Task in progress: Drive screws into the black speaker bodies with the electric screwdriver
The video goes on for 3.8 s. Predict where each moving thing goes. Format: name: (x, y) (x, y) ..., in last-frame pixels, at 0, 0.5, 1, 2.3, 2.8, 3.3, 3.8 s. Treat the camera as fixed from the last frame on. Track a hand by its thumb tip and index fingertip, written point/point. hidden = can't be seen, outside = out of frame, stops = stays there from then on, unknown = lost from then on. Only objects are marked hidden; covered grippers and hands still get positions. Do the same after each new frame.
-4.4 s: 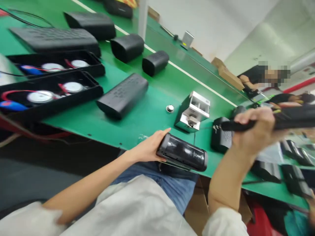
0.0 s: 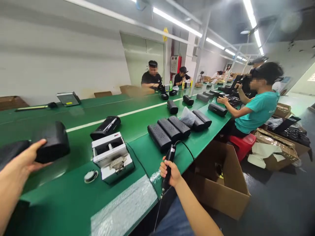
black electric screwdriver: (168, 167) (198, 168) (159, 129) hidden (18, 193) (41, 178) (85, 151)
black speaker body: hidden (114, 183) (136, 195) (136, 201) (131, 207) (131, 208) (137, 202)
right hand: (165, 156)/(160, 156) (199, 160)/(202, 153) (166, 132)/(167, 133) unknown

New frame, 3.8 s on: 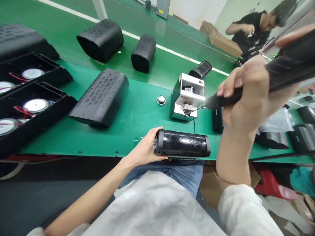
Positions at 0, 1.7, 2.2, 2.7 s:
black electric screwdriver: (266, 77) (216, 90) (210, 91) (260, 86)
right hand: (240, 49)/(256, 36) (179, 99)/(191, 92) (176, 103)/(189, 95) (260, 57)/(270, 68)

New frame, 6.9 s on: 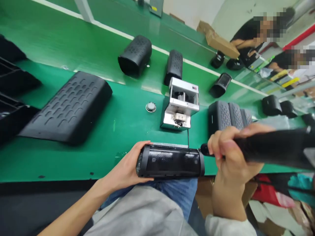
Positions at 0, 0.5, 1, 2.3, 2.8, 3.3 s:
black electric screwdriver: (263, 148) (275, 152) (295, 90) outside outside outside
black speaker body: (170, 162) (170, 158) (173, 160) (165, 157) (167, 157) (170, 157)
left hand: (153, 174)/(151, 142) (157, 170)/(154, 141) (155, 173)/(151, 141) (150, 167)/(148, 139) unknown
right hand: (219, 135)/(242, 132) (206, 143)/(213, 125) (252, 80)/(275, 79) (265, 119)/(270, 112) unknown

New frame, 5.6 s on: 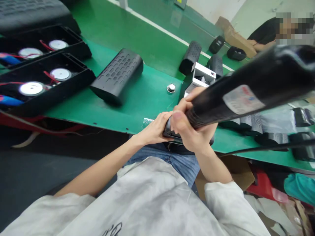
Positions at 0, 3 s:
black electric screwdriver: (241, 95) (286, 81)
black speaker body: (180, 131) (188, 130)
right hand: (172, 112)/(185, 104) (289, 61)/outside

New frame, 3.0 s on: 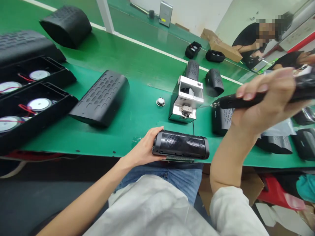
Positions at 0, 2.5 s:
black electric screwdriver: (268, 95) (265, 87)
right hand: (267, 76)/(297, 61) (250, 74)/(277, 64)

